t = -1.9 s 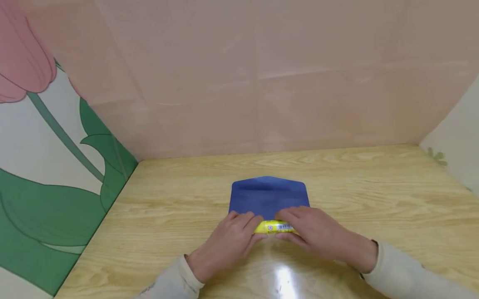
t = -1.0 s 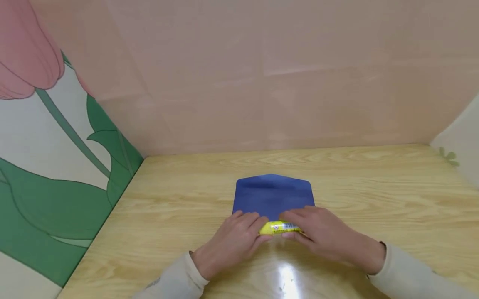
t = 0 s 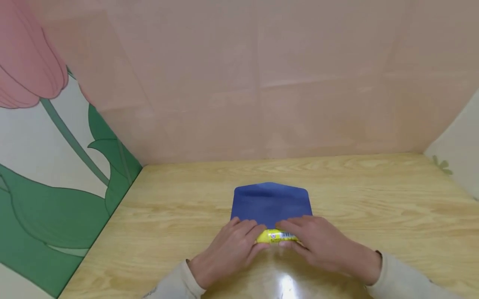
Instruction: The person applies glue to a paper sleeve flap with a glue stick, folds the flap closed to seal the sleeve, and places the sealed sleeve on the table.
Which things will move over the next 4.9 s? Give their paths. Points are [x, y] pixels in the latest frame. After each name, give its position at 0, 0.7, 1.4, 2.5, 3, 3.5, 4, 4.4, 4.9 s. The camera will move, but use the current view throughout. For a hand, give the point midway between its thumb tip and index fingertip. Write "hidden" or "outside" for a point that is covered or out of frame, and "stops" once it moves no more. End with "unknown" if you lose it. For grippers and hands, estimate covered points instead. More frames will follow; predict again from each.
yellow glue stick cap: [263, 238] [263, 240] [263, 241] [262, 242] [260, 240] [259, 239] [257, 233] [257, 229] [256, 225]
left hand: [276, 238] [278, 241] [277, 241] [277, 243] [275, 242] [273, 240] [273, 235] [271, 230] [270, 227]
right hand: [286, 236] [287, 238] [290, 244] [288, 247] [286, 245] [290, 243] [291, 238] stops

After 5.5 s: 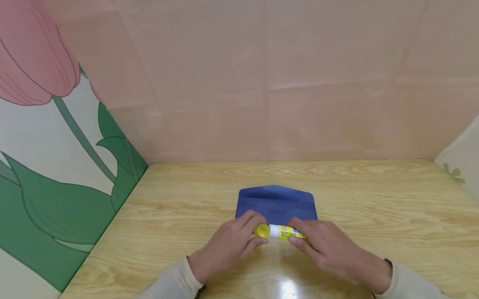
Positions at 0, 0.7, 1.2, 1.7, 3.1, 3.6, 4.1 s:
yellow glue stick: [287, 233] [287, 232] [286, 236] [285, 237] [286, 239] [285, 239] [280, 240]
yellow glue stick cap: [262, 231] [262, 234] [225, 225] [221, 219] hidden [223, 213] [223, 213]
left hand: [276, 233] [274, 238] [236, 225] [229, 222] [247, 222] [276, 235] [286, 243]
right hand: [297, 237] [296, 236] [296, 240] [296, 242] [295, 244] [294, 242] [288, 244]

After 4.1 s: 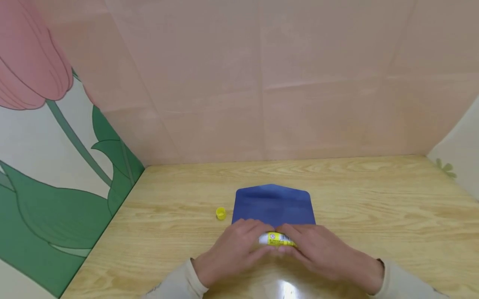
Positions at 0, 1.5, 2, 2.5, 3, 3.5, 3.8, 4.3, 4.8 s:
yellow glue stick: [278, 239] [275, 229] [275, 230] [276, 230] [276, 230] [277, 234] [277, 236] [275, 236] [273, 234]
left hand: [284, 241] [277, 233] stops
right hand: [285, 243] [297, 230] [296, 229] [297, 230] [299, 230] [305, 235] [306, 236] [304, 237] [299, 233]

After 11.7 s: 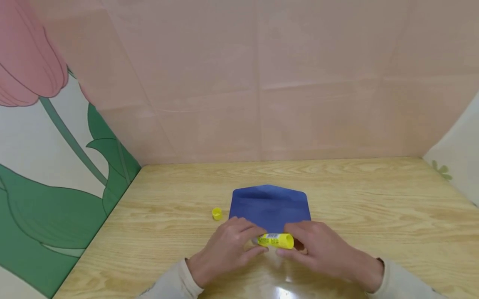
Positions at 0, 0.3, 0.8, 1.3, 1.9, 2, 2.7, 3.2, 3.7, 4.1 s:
yellow glue stick: [273, 241] [280, 251] [278, 256] [284, 246] [286, 238] [286, 238] [289, 229] [267, 211] [248, 207] [248, 208]
blue paper envelope: [269, 212] [269, 212] [269, 212] [269, 212] [269, 212] [269, 212] [282, 226] [283, 237] stops
left hand: [276, 244] [281, 255] [282, 260] [271, 246] [265, 244] [266, 246] [277, 264] stops
right hand: [293, 250] [289, 259] [286, 264] [291, 252] [292, 243] [292, 242] [294, 234] [276, 218] [258, 215] [258, 215]

